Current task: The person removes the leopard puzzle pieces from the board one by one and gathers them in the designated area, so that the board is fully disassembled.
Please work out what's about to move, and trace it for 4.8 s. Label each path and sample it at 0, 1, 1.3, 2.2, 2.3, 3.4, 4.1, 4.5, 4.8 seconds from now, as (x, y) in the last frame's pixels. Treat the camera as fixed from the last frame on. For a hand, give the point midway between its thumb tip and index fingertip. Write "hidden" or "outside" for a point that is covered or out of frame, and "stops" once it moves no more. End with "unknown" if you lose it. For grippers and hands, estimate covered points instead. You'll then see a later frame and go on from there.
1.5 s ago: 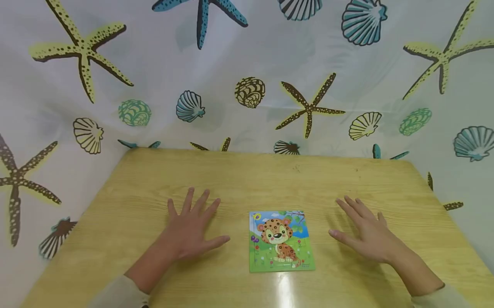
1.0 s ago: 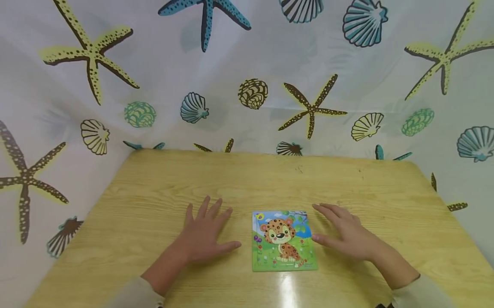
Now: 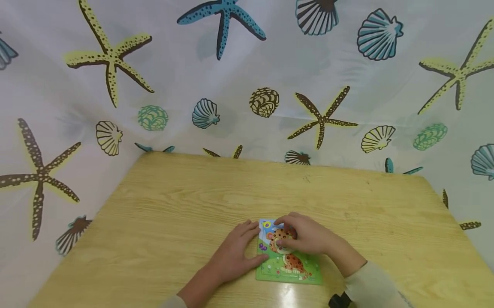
puzzle piece with yellow sun and leopard ear: (269, 229) (268, 230) (271, 229) (292, 226) (305, 224) (330, 232) stops
right hand: (259, 226) (250, 226) (251, 225) (279, 214) (288, 214) (306, 216) (268, 223) (262, 227) (262, 226)

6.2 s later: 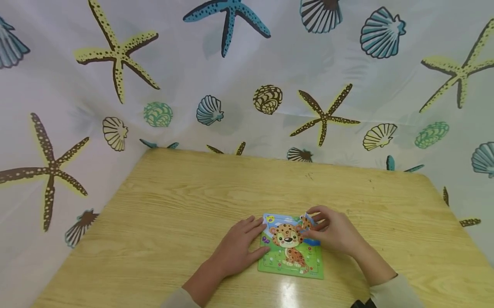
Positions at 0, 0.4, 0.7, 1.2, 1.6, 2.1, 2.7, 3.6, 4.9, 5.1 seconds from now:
puzzle piece with spotted leopard forehead: (308, 222) (327, 226) (347, 226) (357, 231) stops
puzzle piece with blue sky and green leaves: (309, 229) (309, 229) (309, 229) (309, 229) (309, 229) (309, 229) (309, 229) (308, 226) (346, 222) (361, 223)
right hand: (286, 216) (305, 219) (323, 218) (332, 221) (333, 217) (321, 215) (286, 225) (282, 225) (328, 211) (341, 212)

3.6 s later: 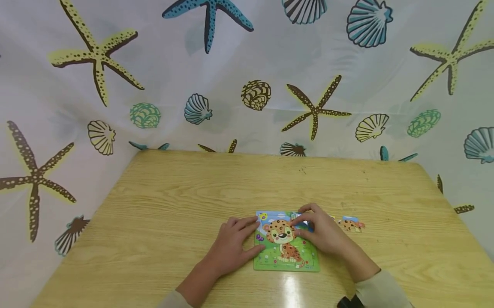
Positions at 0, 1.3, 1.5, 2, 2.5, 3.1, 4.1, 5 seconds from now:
puzzle piece with blue sky and green leaves: (302, 222) (340, 216) (354, 216) (378, 222) stops
right hand: (276, 222) (322, 205) (334, 206) (353, 210) (346, 208) (302, 211) (257, 223) (258, 222)

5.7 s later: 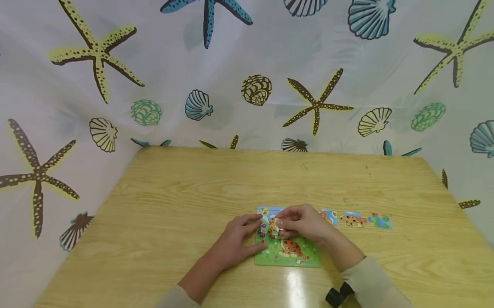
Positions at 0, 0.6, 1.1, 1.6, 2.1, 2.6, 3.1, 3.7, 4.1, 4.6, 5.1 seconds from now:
puzzle piece with purple flowers and leopard cheek: (270, 228) (300, 229) (326, 231) (328, 236) (328, 236) hidden hidden hidden hidden hidden hidden
puzzle piece with leopard nose and mouth: (286, 234) (286, 234) (286, 234) (286, 234) (286, 234) (286, 234) (286, 234) (286, 233) (286, 231) (301, 231) (325, 233)
right hand: (261, 214) (283, 217) (308, 219) (309, 225) (306, 220) (281, 215) (269, 215) (269, 214) (271, 214) (283, 213) (308, 218)

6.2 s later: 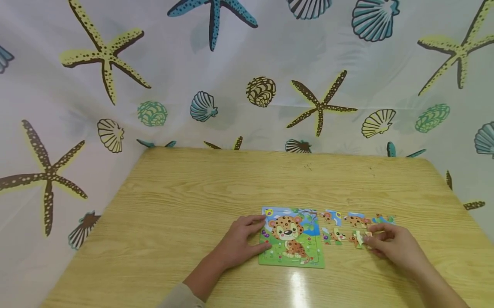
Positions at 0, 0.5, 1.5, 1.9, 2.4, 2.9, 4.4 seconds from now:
right hand: (339, 227) (338, 229) (292, 225) (291, 226) (293, 223) (292, 223) (301, 221)

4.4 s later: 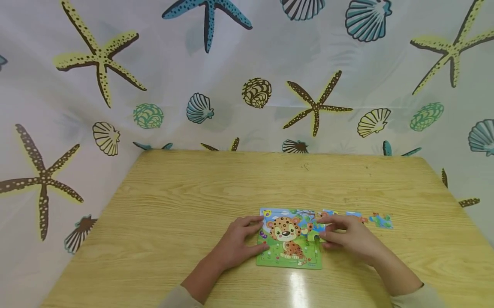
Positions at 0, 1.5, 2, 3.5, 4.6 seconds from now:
puzzle piece with green grass and blue patch: (315, 232) (388, 232) (389, 239) stops
right hand: (299, 221) (363, 221) (363, 225) (341, 223) (283, 230)

